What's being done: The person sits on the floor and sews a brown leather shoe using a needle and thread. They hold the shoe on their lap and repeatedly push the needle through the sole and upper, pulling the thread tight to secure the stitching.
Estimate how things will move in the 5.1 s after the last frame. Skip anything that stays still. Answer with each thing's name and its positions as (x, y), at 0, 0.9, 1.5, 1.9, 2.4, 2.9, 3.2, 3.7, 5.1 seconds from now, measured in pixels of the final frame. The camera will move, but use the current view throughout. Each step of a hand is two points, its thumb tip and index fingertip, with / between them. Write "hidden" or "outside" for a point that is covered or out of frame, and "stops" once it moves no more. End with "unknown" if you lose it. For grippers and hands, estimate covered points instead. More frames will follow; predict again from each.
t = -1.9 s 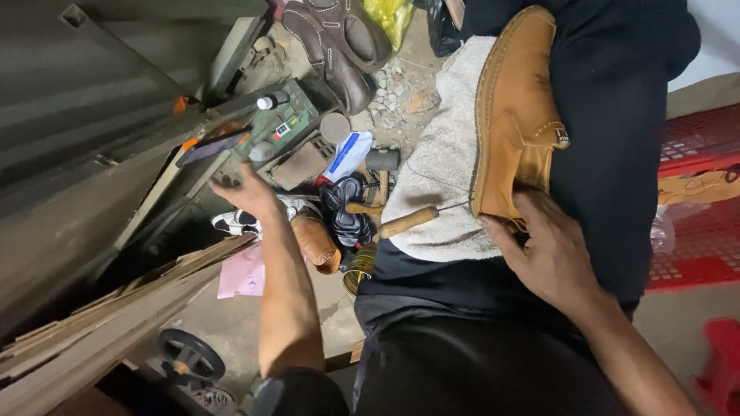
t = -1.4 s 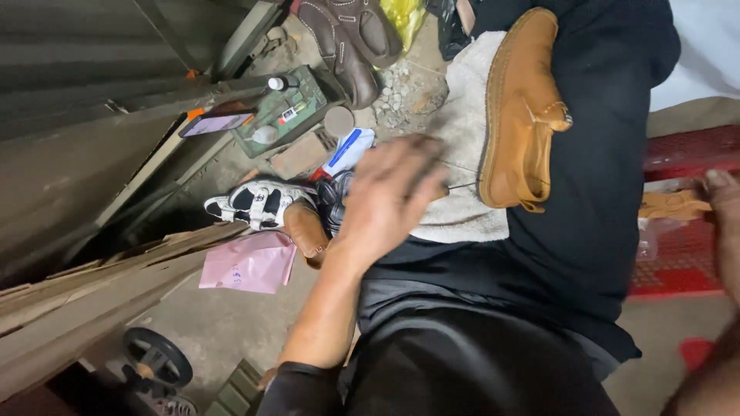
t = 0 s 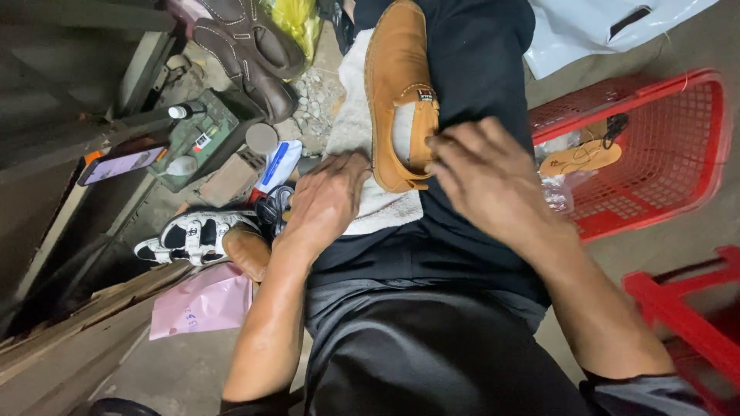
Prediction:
wooden-handled stitching awl: hidden (362, 170) (364, 169) (362, 182) (290, 196) (313, 185) (357, 184) (321, 236) (361, 182)
dark sewing thread: hidden hidden hidden (371, 176) (351, 177) (354, 158) (370, 173) (364, 208) (386, 167)
left hand: (361, 173)/(362, 173) (374, 171)/(365, 178) (372, 172)/(365, 177) (379, 181)/(369, 177) (330, 205)/(290, 216) (348, 186)/(331, 194) (376, 183)/(380, 176) (342, 212)/(329, 239) (381, 176)/(377, 169)
right hand: (434, 164)/(433, 148) (414, 154)/(401, 148) (414, 154)/(405, 149) (423, 161)/(415, 150) (417, 150)/(416, 140) (464, 138)/(478, 105) (390, 192)/(400, 117) (396, 194)/(399, 127) (668, 87)/(666, 107)

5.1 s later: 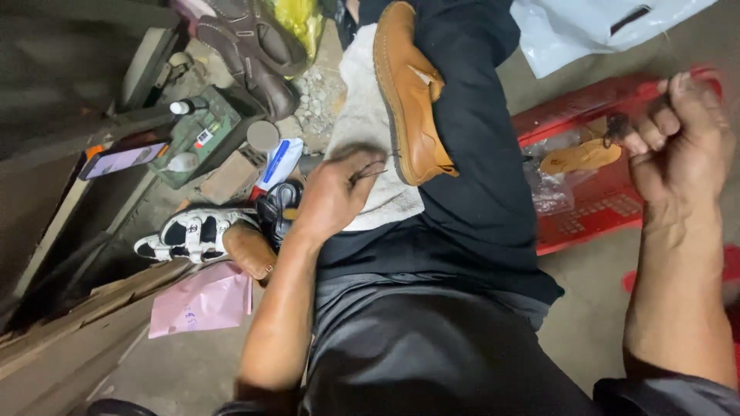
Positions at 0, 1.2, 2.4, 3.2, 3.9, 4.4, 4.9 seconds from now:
tan leather shoe: (408, 95) (409, 92) (411, 80) (407, 75) (407, 79) (413, 69) (400, 70)
wooden-handled stitching awl: (361, 173) (333, 194) (358, 164) (359, 151) (369, 152) (367, 149) hidden
dark sewing thread: (386, 159) (364, 157) (364, 157) (364, 157) hidden hidden hidden
left hand: (381, 168)/(378, 160) (350, 199)/(346, 169) (347, 189)/(362, 175) (351, 175)/(369, 150) (357, 170)/(381, 159) (363, 162)/(379, 157) (365, 156)/(366, 152)
right hand: (669, 78)/(668, 98) (409, 196)/(427, 145) (398, 169)/(396, 153) (393, 155)/(389, 145) (393, 159)/(392, 150) (411, 156)/(414, 145) (456, 136)/(461, 129)

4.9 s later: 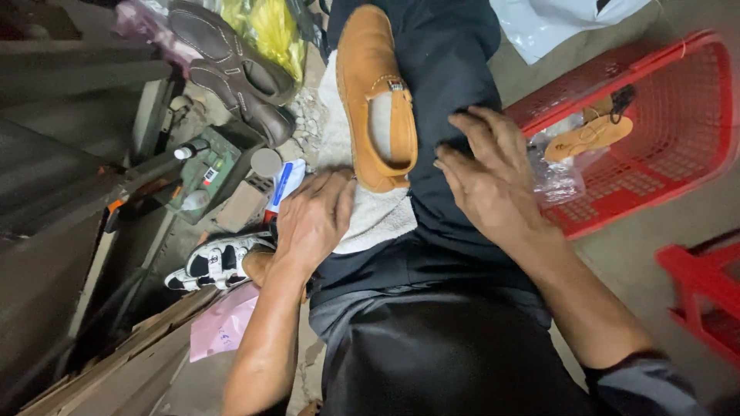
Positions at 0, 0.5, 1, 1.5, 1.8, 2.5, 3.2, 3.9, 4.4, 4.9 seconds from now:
wooden-handled stitching awl: hidden hidden hidden hidden (349, 188) (336, 205) (341, 216) (321, 233) (315, 229) (282, 234)
left hand: (354, 186)/(355, 181) (349, 187)/(351, 189) (359, 181)/(352, 191) (358, 184)/(355, 188) (360, 192)/(358, 192) (364, 202)/(331, 222) (366, 201)/(372, 207) (336, 224)/(322, 231) (341, 212)/(340, 215) (205, 284)/(216, 299)
right hand: (437, 156)/(442, 148) (436, 176)/(439, 178) (397, 154)/(392, 158) (388, 163)/(383, 167) (398, 165)/(386, 167) (488, 88)/(492, 114) (383, 193)/(382, 133) (426, 166)/(417, 135) (422, 158)/(423, 147) (433, 158)/(436, 154)

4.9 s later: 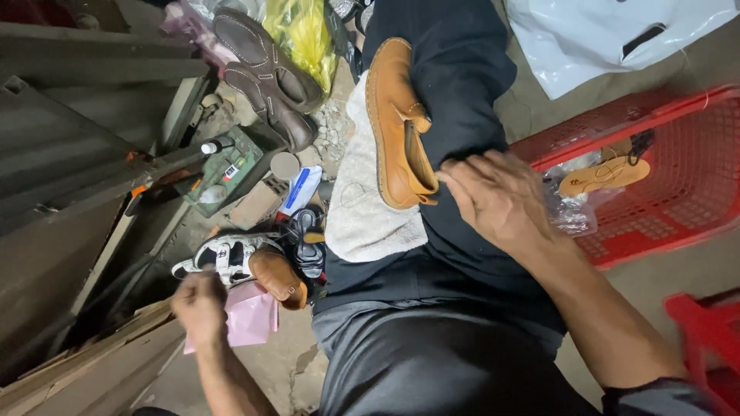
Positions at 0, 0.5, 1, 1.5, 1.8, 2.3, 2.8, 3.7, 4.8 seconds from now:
wooden-handled stitching awl: (291, 232) (267, 233) (334, 207) (318, 212) (329, 221) (349, 230) (365, 215) (315, 232) (351, 233)
dark sewing thread: (351, 196) (356, 198) (366, 190) (362, 191) (374, 192) (381, 209) (362, 186) (352, 177) (352, 177)
left hand: (210, 272)/(219, 288) (279, 227)/(273, 224) (358, 200)/(359, 189) (342, 202)/(345, 196) (352, 211)/(357, 211) (373, 226)/(374, 238) (385, 203)/(374, 233) (333, 231)/(323, 205) (352, 248)/(371, 228)
right hand: (447, 174)/(450, 171) (458, 181)/(455, 155) (445, 187)/(447, 174) (439, 184)/(454, 187) (533, 134)/(548, 160) (651, 57)/(614, 100) (653, 83)/(658, 103) (391, 211)/(395, 193) (396, 215)/(392, 201)

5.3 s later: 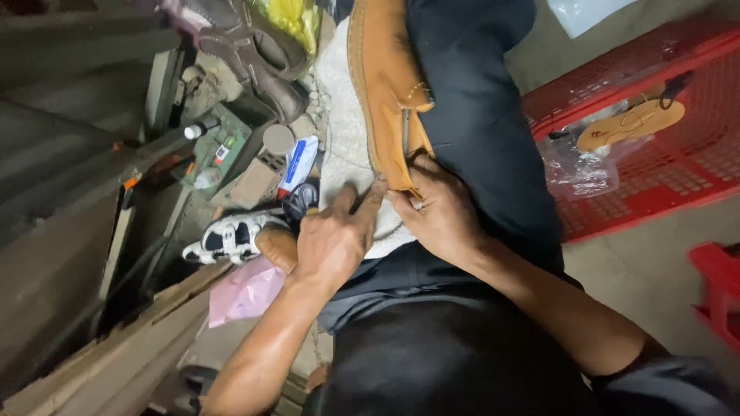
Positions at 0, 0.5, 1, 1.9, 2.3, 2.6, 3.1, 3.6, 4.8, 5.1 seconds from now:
tan leather shoe: (388, 92) (380, 111) (380, 111) (389, 110) (383, 115) (379, 124) (376, 131) (383, 127) (378, 133) (377, 136)
wooden-handled stitching awl: (372, 192) hidden hidden hidden hidden (343, 211) (322, 215) (320, 227) (320, 216) (330, 230)
dark sewing thread: (345, 159) (345, 159) hidden hidden hidden (334, 164) (335, 206) (342, 171) stops
left hand: (366, 209)/(386, 184) (333, 206)/(348, 190) (342, 219)/(344, 221) (337, 196)/(335, 202) (345, 200)/(338, 219) (351, 211)/(341, 228) (343, 212)/(315, 231) (337, 215)/(337, 230) (321, 220)/(330, 202) (339, 236)/(347, 209)
right hand: (392, 188)/(389, 180) (629, 110)/(674, 102) (443, 249)/(439, 247) (377, 174)/(379, 176) (385, 176)/(392, 183) (391, 178)/(388, 183) (389, 178)/(384, 174) (395, 171)/(395, 167) (399, 175)/(398, 176) (402, 177)/(397, 172)

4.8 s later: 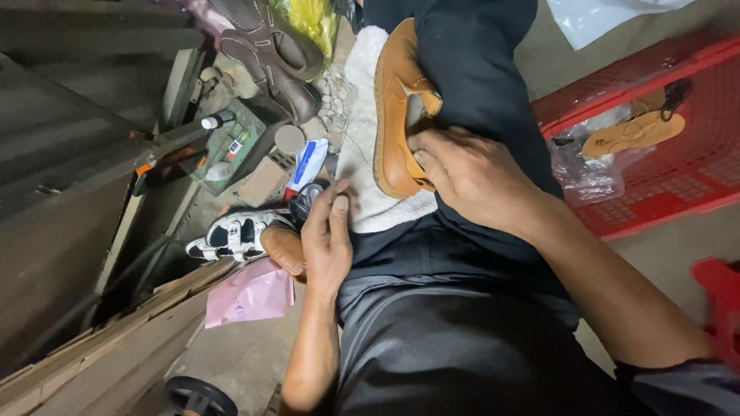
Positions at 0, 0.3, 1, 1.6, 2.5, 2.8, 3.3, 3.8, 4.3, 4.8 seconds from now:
tan leather shoe: (402, 109) (401, 113) (403, 120) (403, 120) (403, 120) (417, 114) (418, 110) (417, 109) (417, 107) (410, 109)
wooden-handled stitching awl: (338, 194) (349, 206) (343, 203) (358, 216) (336, 184) (355, 220) (370, 209) (372, 203) (372, 198) (373, 193)
dark sewing thread: (358, 148) (360, 152) (359, 147) (360, 151) (361, 164) stops
left hand: (339, 198)/(349, 180) (357, 212)/(366, 185) (361, 202)/(357, 182) (362, 225)/(358, 190) (349, 193)/(355, 179) (361, 227)/(362, 197) (368, 221)/(378, 202) (362, 222)/(376, 203) (359, 221)/(376, 204) (365, 221)/(384, 207)
right hand: (420, 153)/(417, 156) (422, 155)/(416, 153) (460, 191)/(466, 191) (429, 165)/(431, 163) (589, 107)/(588, 114) (414, 198)/(427, 160) (408, 194)/(417, 174) (405, 194)/(407, 174) (405, 194)/(405, 176) (398, 192)/(399, 184)

